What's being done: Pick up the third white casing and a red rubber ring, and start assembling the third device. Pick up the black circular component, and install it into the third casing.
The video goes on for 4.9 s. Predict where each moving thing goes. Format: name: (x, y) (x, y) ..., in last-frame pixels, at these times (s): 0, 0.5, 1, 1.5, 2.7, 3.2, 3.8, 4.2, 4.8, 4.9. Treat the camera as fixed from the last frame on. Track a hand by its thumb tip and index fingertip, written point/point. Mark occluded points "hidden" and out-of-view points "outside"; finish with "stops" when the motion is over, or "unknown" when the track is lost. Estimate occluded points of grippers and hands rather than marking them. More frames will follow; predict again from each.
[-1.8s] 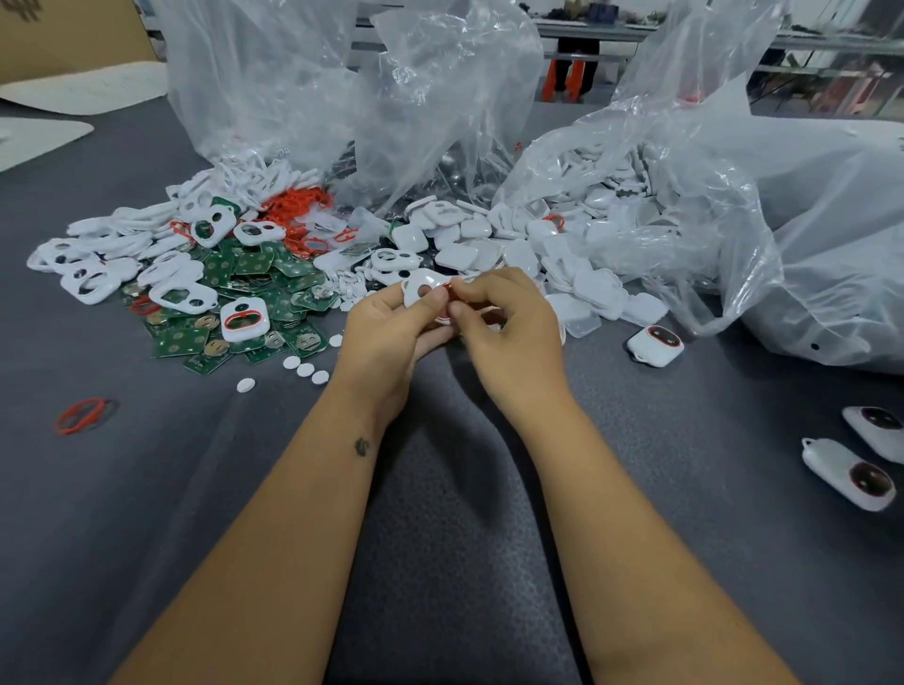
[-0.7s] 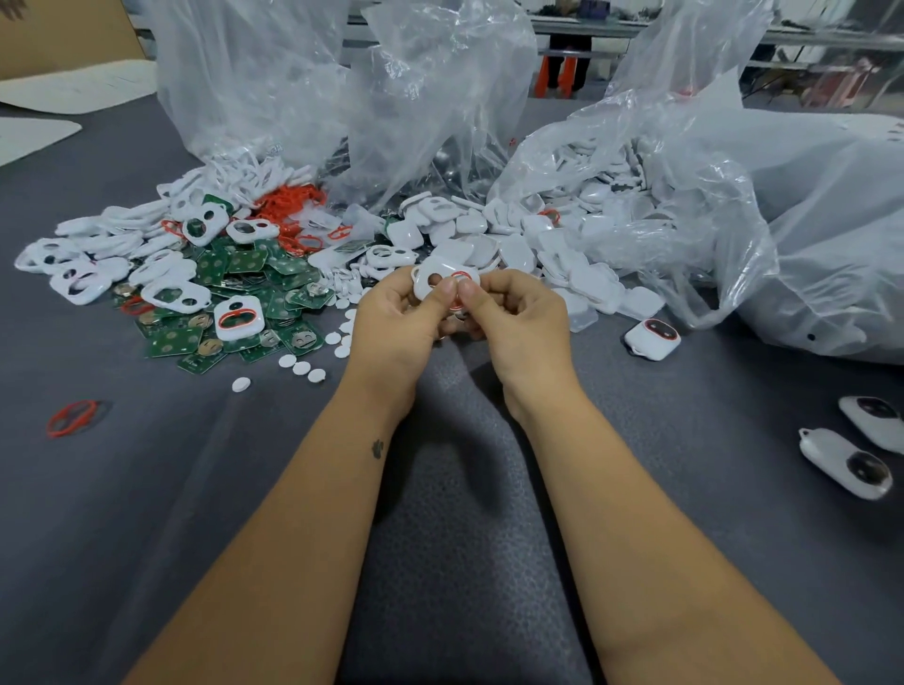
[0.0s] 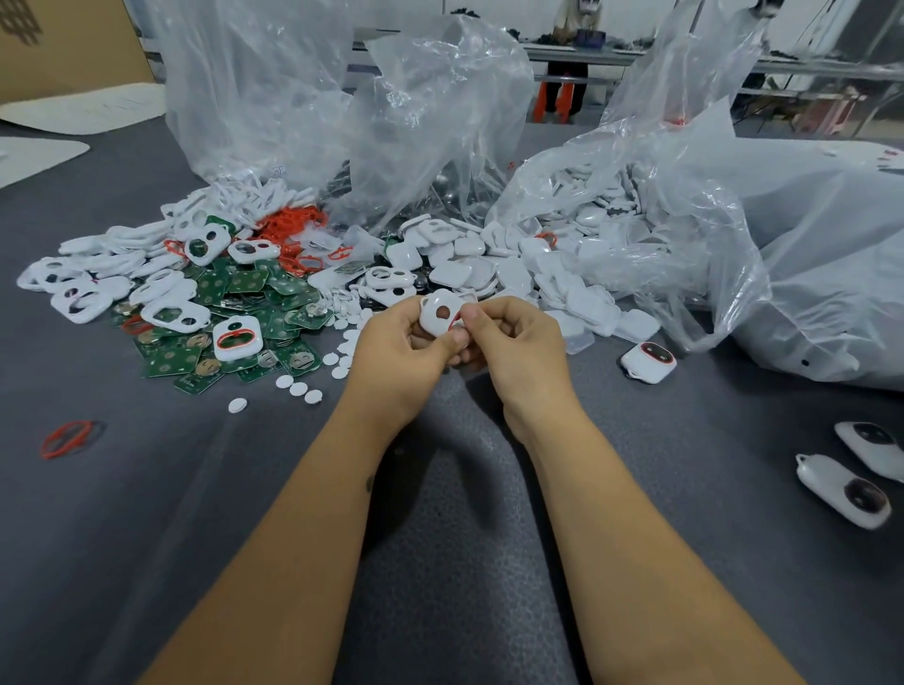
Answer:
white plastic casing: (445, 314) (446, 313) (419, 300) (333, 283) (348, 284) (380, 288) (428, 316) (432, 309) (438, 305) (443, 305)
red rubber ring: (456, 321) (454, 323) (403, 304) (351, 285) (360, 288) (394, 293) hidden hidden (444, 316) (448, 318)
black oval lens piece: hidden hidden hidden hidden hidden (452, 267) (455, 305) (458, 301) (462, 312) (460, 314)
left hand: (462, 332)/(467, 318) (458, 328)/(464, 325) (429, 296)/(449, 307) (346, 278)/(352, 272) (341, 287)/(355, 282) (380, 293)/(390, 282) (430, 316)/(443, 297) (450, 317)/(449, 285) (456, 330)/(422, 289) (461, 334)/(435, 289)
right hand: (464, 308)/(459, 317) (452, 310)/(461, 327) (434, 342)/(424, 328) (493, 319)/(472, 308) (429, 290)/(423, 296) (456, 253)/(449, 253) (463, 322)/(464, 293) (471, 307)/(468, 290) (474, 314)/(474, 299) (470, 316)/(471, 302)

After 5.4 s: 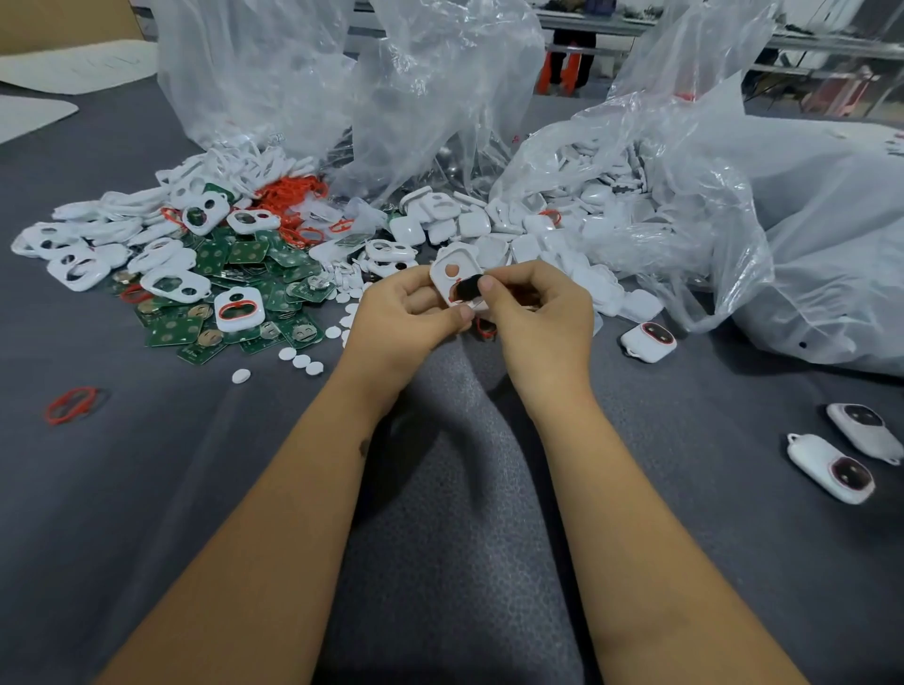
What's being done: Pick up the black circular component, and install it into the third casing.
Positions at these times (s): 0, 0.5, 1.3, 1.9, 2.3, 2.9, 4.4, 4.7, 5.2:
white plastic casing: (459, 278) (460, 281) (464, 283) (430, 275) (380, 259) (283, 254) (439, 289) stops
black oval lens piece: (469, 288) (466, 291) (462, 276) (419, 269) (392, 265) (298, 253) (447, 298) stops
left hand: (467, 315)/(471, 275) (465, 314)/(476, 282) (440, 281)/(445, 267) (442, 274)/(460, 285) (390, 264)/(399, 255) (295, 247)/(302, 249) (447, 291)/(457, 290) (446, 292)/(455, 289) (451, 300)/(457, 269)
right hand: (483, 282)/(483, 276) (471, 287)/(494, 283) (475, 284)/(461, 281) (447, 309)/(438, 274) (427, 290)/(407, 252) (440, 252)/(404, 252) (493, 272)/(489, 261) (501, 268)/(500, 262) (480, 288)/(483, 275)

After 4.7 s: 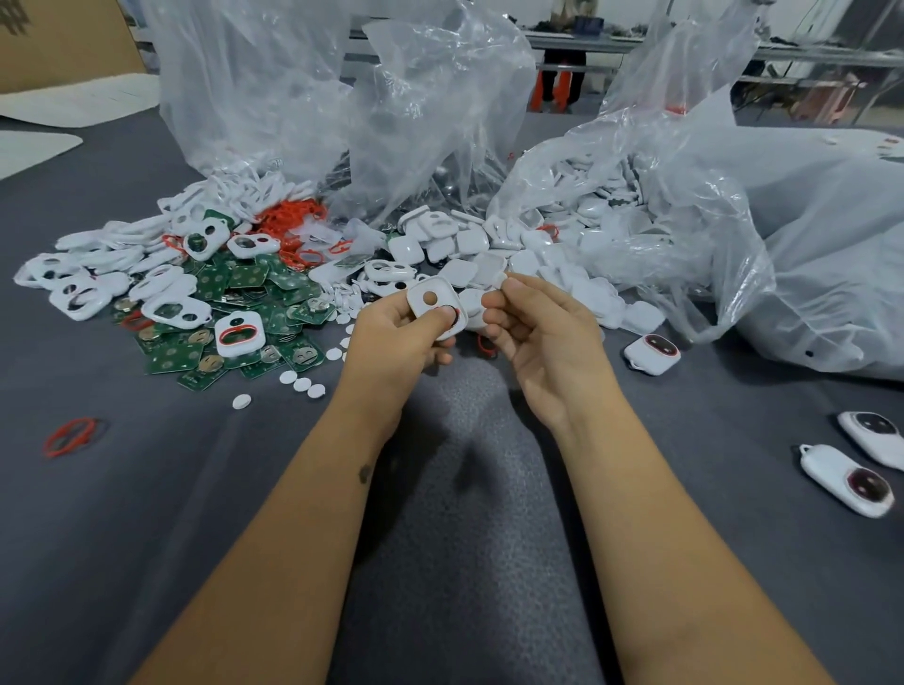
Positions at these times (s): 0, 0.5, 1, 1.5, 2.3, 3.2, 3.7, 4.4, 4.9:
white plastic casing: (436, 306) (443, 309) (449, 316) (445, 313) (449, 309) (464, 319) stops
black oval lens piece: (445, 315) (449, 320) (454, 325) (448, 324) (453, 319) (466, 330) stops
small white round button: (500, 285) (487, 297) (489, 294) (487, 295) (495, 289) (472, 301) (466, 310) stops
left hand: (445, 311)/(455, 307) (451, 318)/(456, 287) (458, 320)/(474, 301) (454, 321)/(452, 269) (460, 318)/(462, 295) (474, 325)/(486, 323) (473, 331)/(492, 318) stops
right hand: (500, 285)/(499, 280) (479, 305)/(483, 293) (492, 288)/(482, 298) (490, 297)/(483, 286) (493, 292)/(497, 280) (477, 300)/(475, 291) (472, 305)/(474, 299) (471, 307)/(471, 301) (468, 311)/(471, 308)

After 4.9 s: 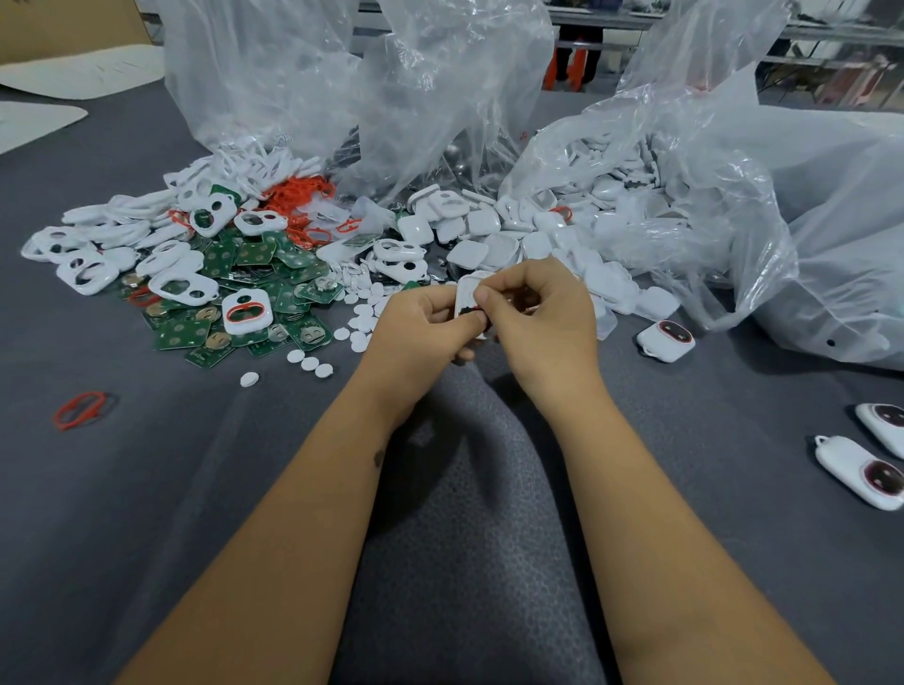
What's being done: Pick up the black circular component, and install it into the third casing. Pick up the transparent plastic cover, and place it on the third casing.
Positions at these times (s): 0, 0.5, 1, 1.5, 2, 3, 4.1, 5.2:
white plastic casing: (476, 304) (476, 306) (469, 309) (465, 308) (428, 290) (320, 239) (435, 290) (439, 285)
black oval lens piece: (473, 316) (475, 319) (469, 321) (464, 323) (429, 303) (329, 247) (443, 297) (456, 287)
transparent plastic cover: hidden hidden hidden hidden hidden (371, 220) (538, 284) (474, 304)
left hand: (478, 318)/(497, 302) (482, 316)/(499, 291) (463, 301)/(487, 290) (462, 301)/(487, 293) (428, 282)/(447, 280) (322, 231)/(334, 219) (435, 286)/(445, 282) (447, 294)/(448, 282)
right hand: (479, 293)/(482, 289) (479, 295)/(482, 283) (487, 285)/(488, 281) (473, 292)/(475, 289) (505, 279)/(492, 285) (388, 225)/(381, 225) (546, 276)/(550, 268) (491, 292)/(496, 289)

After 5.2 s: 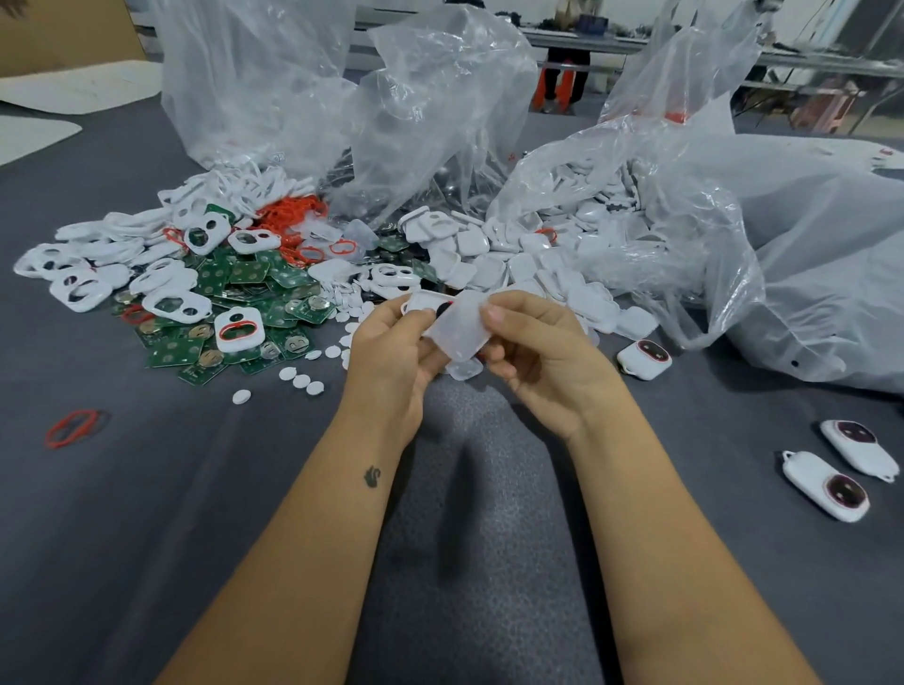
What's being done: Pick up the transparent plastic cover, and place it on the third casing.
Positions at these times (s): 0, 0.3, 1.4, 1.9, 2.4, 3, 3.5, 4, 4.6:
white plastic casing: (428, 306) (434, 313) (453, 316) (451, 320) (456, 323) (460, 324) (452, 325) (445, 325) (378, 307)
black oval lens piece: (444, 308) (449, 310) (467, 318) (464, 320) (467, 322) (470, 325) (462, 325) (455, 323) (388, 302)
transparent plastic cover: (460, 326) (454, 316) (457, 312) (454, 319) (459, 322) (462, 324) (453, 325) (447, 325) (381, 305)
left hand: (436, 315)/(437, 304) (445, 317)/(448, 301) (410, 298)/(456, 299) (424, 303)/(459, 298) (449, 324)/(467, 299) (453, 325)/(475, 301) (446, 316)/(465, 301) (432, 314)/(458, 303) (371, 300)/(390, 289)
right hand: (477, 315)/(481, 313) (479, 317)/(483, 315) (480, 310)/(480, 310) (473, 315)/(476, 320) (483, 311)/(492, 307) (476, 311)/(484, 315) (470, 314)/(476, 313) (471, 310)/(457, 302) (532, 337)/(520, 320)

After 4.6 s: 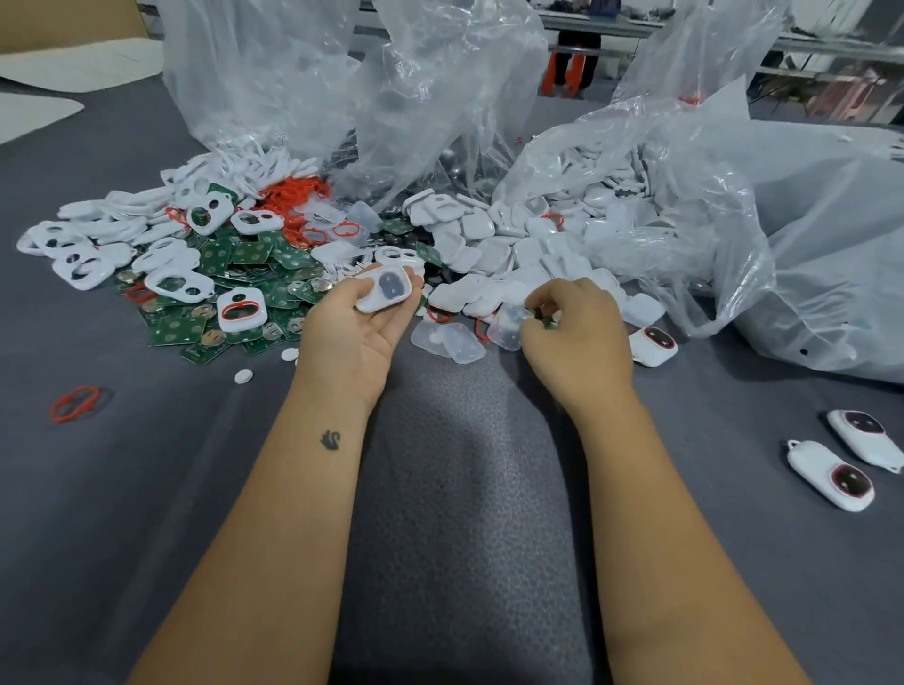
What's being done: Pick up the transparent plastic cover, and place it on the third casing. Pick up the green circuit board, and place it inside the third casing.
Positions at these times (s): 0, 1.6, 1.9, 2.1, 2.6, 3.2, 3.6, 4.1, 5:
white plastic casing: (381, 288) hidden (250, 276) (328, 267) (434, 298) (438, 299) (455, 306) stops
black oval lens piece: (391, 284) hidden (259, 272) (340, 263) (447, 299) (449, 298) hidden hidden hidden
transparent plastic cover: (384, 287) hidden (252, 275) (331, 267) (437, 298) (440, 299) (446, 307) hidden hidden
green circuit board: hidden hidden (362, 289) (406, 269) (478, 264) (476, 282) (470, 298) (466, 303) (458, 304)
right hand: (537, 322)/(525, 305) (294, 312)/(301, 268) (381, 287)/(359, 283) (419, 262)/(403, 250) (491, 279)/(492, 258) (491, 288)/(496, 272) (492, 291)/(486, 288) (484, 290)/(480, 291) (477, 294)/(473, 294)

